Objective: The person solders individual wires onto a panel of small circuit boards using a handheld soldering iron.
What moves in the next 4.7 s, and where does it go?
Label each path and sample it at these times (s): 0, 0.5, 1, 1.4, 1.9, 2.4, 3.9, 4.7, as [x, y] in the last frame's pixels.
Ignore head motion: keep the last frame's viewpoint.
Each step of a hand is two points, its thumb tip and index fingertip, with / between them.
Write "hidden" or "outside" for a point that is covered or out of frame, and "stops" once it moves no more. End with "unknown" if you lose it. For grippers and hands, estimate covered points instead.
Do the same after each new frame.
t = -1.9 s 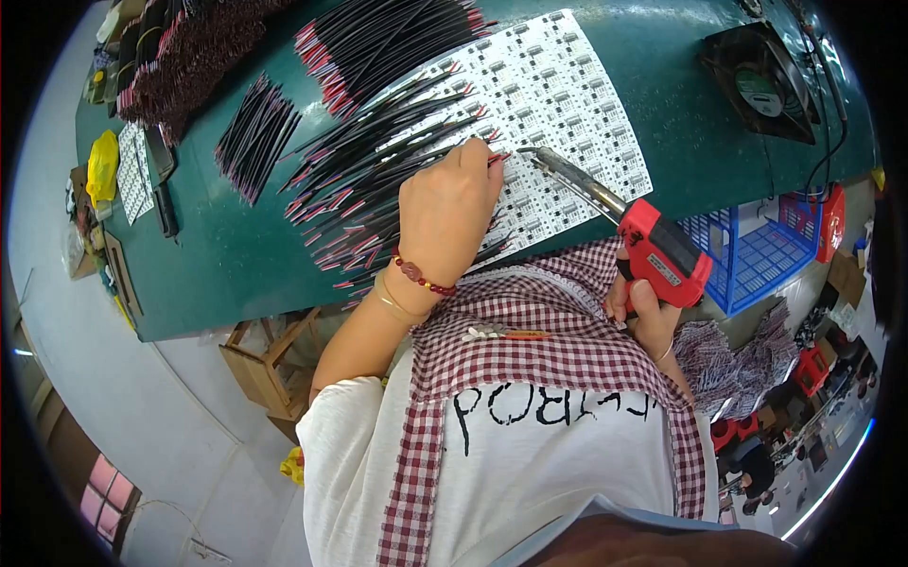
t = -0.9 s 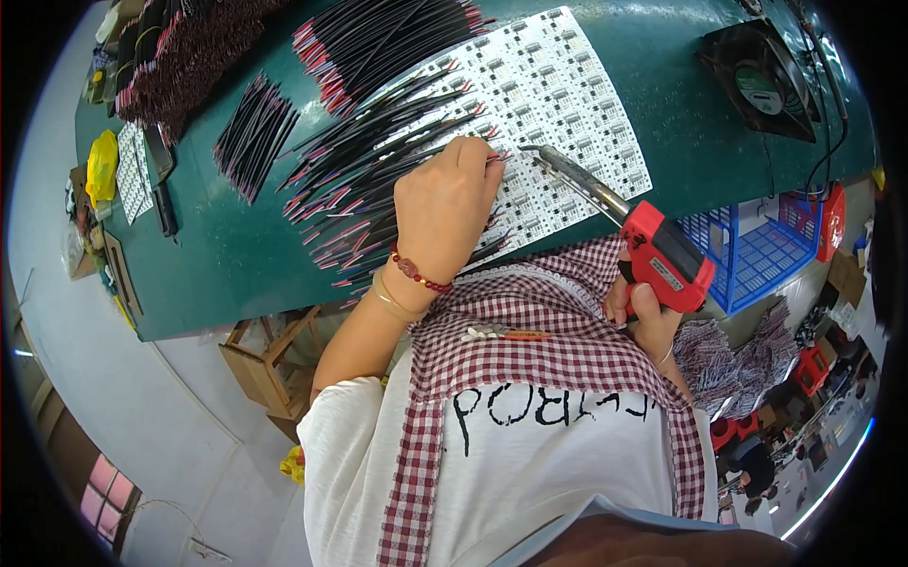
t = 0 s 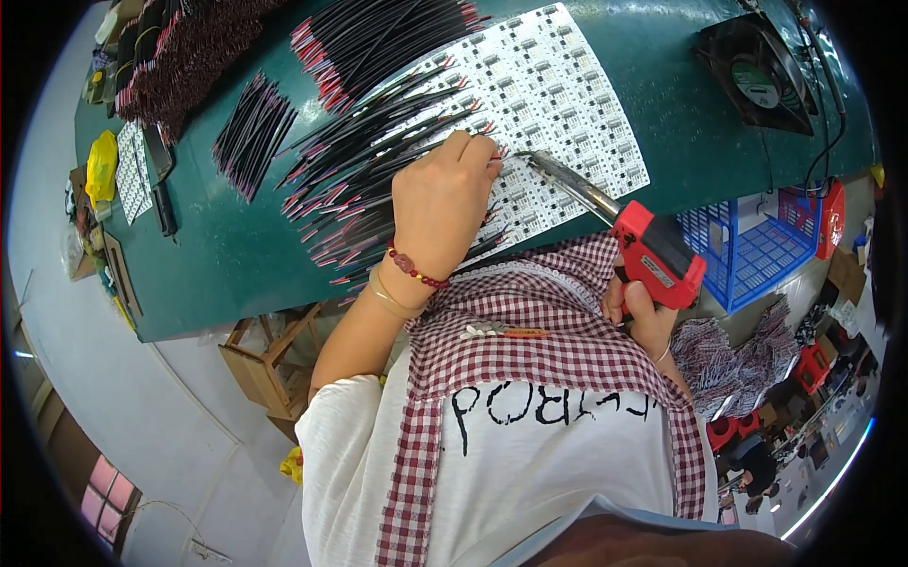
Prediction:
red soldering gun: [643, 244] [641, 245] [656, 245] [668, 245] [647, 252] [646, 254] [655, 261] [649, 263]
black wire with red tips: hidden hidden hidden [488, 181] [497, 177] [503, 181] [502, 172] [508, 173]
left hand: [495, 165]/[488, 159] [494, 164]/[487, 158] [490, 169]/[485, 160] [493, 188]/[489, 172] [503, 187]/[491, 183] [504, 185]/[493, 184] [501, 181]/[492, 177] [503, 181]/[498, 177]
right hand: [631, 282]/[617, 263] [627, 283]/[614, 256] [640, 284]/[627, 245] [652, 283]/[636, 245] [631, 289]/[620, 260] [630, 291]/[616, 272] [639, 299]/[626, 265] [635, 301]/[623, 276]

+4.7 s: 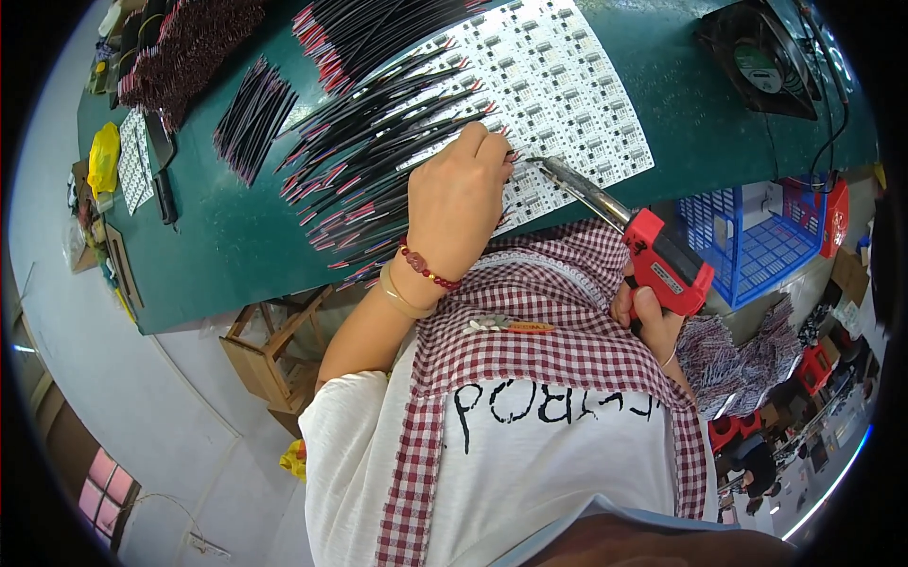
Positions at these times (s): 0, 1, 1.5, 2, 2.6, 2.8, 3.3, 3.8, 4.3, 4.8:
red soldering gun: [654, 251] [679, 259] [652, 241] [651, 237] [655, 242] [655, 241] [648, 236] [654, 241] [662, 245] [667, 258]
black wire with red tips: [509, 157] [482, 165] [483, 166] [491, 156] [495, 154] [498, 155] [497, 155] [497, 153] [497, 152] [491, 158]
left hand: [504, 165]/[499, 160] [514, 203]/[510, 190] [485, 175]/[474, 165] [488, 160]/[485, 157] [493, 159]/[489, 158] [495, 160]/[490, 161] [496, 161]/[488, 161] [495, 160]/[488, 159] [493, 159]/[489, 158] [509, 190]/[499, 193]
right hand: [639, 290]/[627, 264] [665, 298]/[649, 253] [640, 281]/[624, 246] [633, 275]/[620, 251] [636, 279]/[624, 247] [638, 280]/[624, 244] [636, 277]/[621, 249] [636, 279]/[625, 242] [643, 282]/[628, 247] [652, 297]/[635, 261]

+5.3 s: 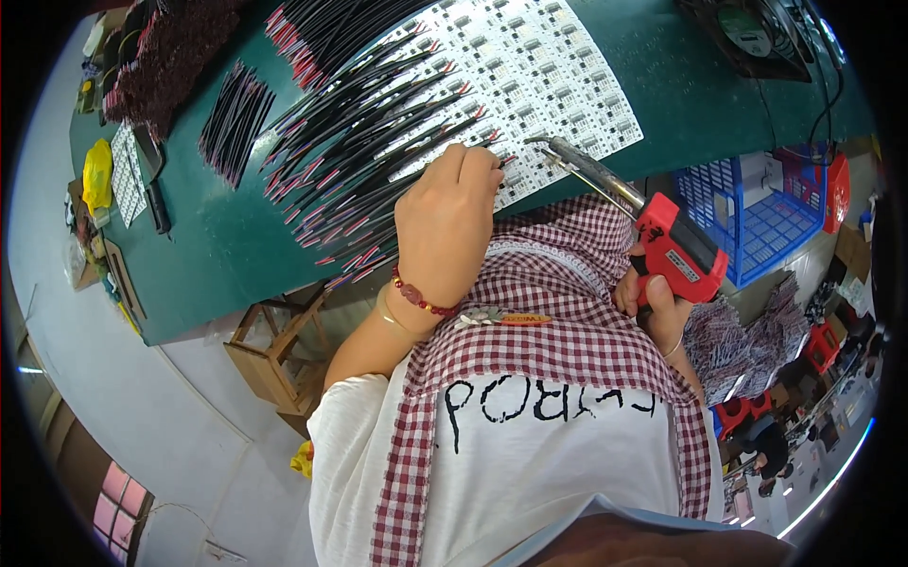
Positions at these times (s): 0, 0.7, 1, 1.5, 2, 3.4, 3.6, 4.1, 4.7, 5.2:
right hand: [651, 277]/[634, 242] [641, 283]/[626, 258] [638, 282]/[622, 266] [644, 285]/[630, 253] [641, 285]/[629, 265] [643, 286]/[633, 259] [641, 286]/[632, 256] [639, 288]/[629, 261] [645, 289]/[631, 255] [638, 291]/[625, 267]

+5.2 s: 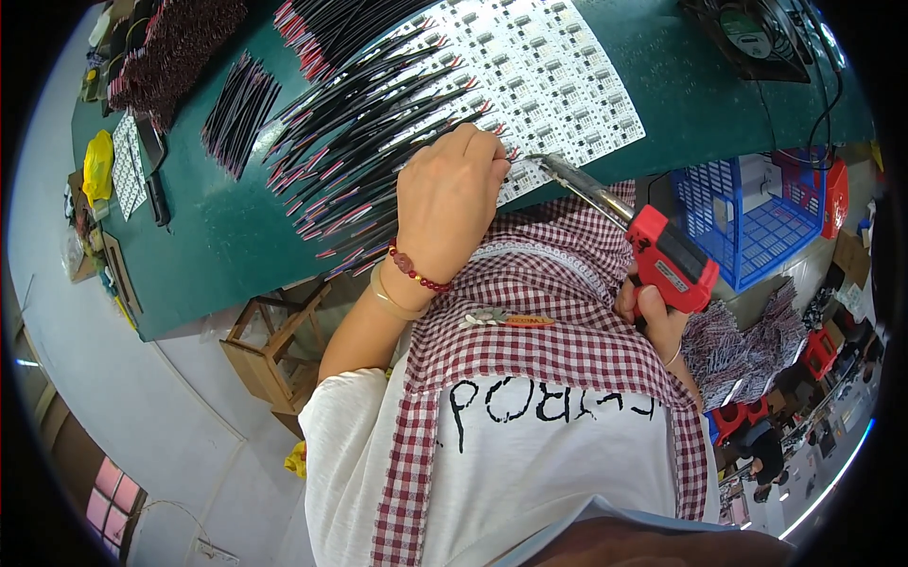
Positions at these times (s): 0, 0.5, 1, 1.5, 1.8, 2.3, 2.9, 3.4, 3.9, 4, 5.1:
red soldering gun: [657, 248] [655, 248] [669, 249] [713, 221] [732, 228] [742, 229] [678, 240] [664, 248] [665, 249] [667, 249] [658, 258]
black wire with red tips: [506, 157] [508, 154] [509, 157] [437, 196] [437, 196] [437, 196] hidden hidden hidden hidden hidden
black wire with red tips: hidden hidden hidden hidden hidden outside [515, 174] [517, 174] [519, 174] [519, 174] hidden
left hand: [504, 163]/[495, 159] [500, 161]/[494, 159] [502, 162]/[495, 161] [294, 168]/[292, 165] [264, 81]/[259, 78] outside [512, 185]/[498, 191] stops
right hand: [640, 289]/[627, 267] [641, 290]/[629, 264] [650, 285]/[637, 251] [695, 253]/[674, 219] [712, 260]/[697, 223] [721, 261]/[702, 219] [670, 279]/[648, 247] [653, 285]/[636, 259] [652, 286]/[635, 263] [655, 287]/[637, 261] [645, 296]/[632, 278]

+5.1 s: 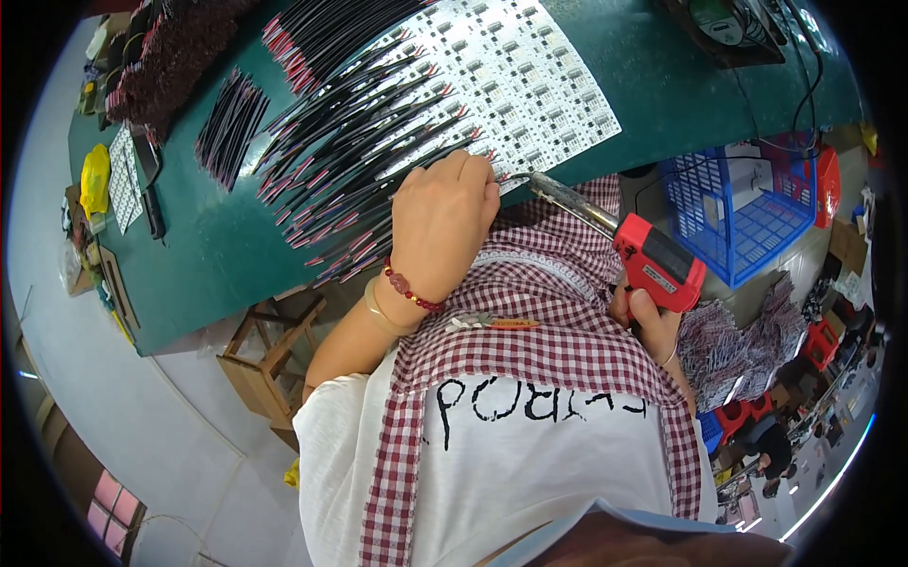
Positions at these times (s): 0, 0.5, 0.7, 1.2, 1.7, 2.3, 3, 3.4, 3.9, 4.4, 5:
red soldering gun: [644, 254] [651, 259] [648, 260] [642, 264] [643, 261] [694, 239] [716, 221] [745, 233] [758, 239] [756, 234] [785, 292]
black wire with red tips: hidden [499, 176] [499, 178] [496, 178] [497, 177] hidden hidden hidden [443, 187] hidden hidden
right hand: [632, 292]/[620, 275] [632, 297]/[621, 273] [632, 300]/[622, 276] [623, 303]/[616, 284] [624, 301]/[620, 275] [678, 278]/[661, 241] [693, 252]/[680, 218] [729, 261]/[709, 224] [745, 266]/[723, 229] [740, 259]/[724, 227] [768, 302]/[764, 271]

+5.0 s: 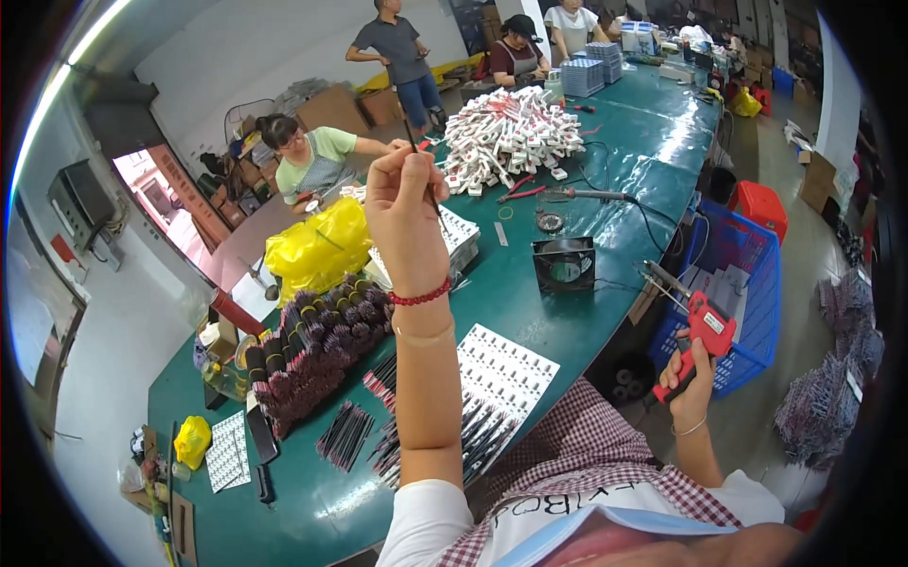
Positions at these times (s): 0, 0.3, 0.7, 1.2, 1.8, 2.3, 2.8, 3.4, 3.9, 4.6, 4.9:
red soldering gun: [705, 319] [697, 316] [700, 311] [696, 311] [695, 308] [792, 190] hidden [815, 264] [713, 252] [556, 341] [535, 344]
white circuit board panel: [495, 386] [495, 386] [495, 386] [495, 386] [495, 386] [495, 386] [495, 386] [495, 386] [495, 386] [493, 408] [488, 408]
short black wire: [421, 167] [405, 161] [411, 173] [407, 184] [408, 188] [373, 202] [358, 243] [418, 406] [465, 420] [455, 429] [447, 385]
left hand: [414, 156]/[413, 153] [408, 178]/[400, 166] [411, 189]/[403, 178] [408, 194]/[404, 188] [407, 202]/[406, 196] [374, 216]/[372, 209] [354, 250]/[355, 249] [417, 408]/[418, 406] [465, 422]/[464, 421] [458, 439]/[454, 438] [442, 390]/[440, 389]
right hand: [701, 337]/[685, 332] [693, 336]/[678, 331] [695, 330]/[679, 324] [692, 331]/[677, 322] [689, 330]/[673, 321] [788, 208]/[764, 196] unknown

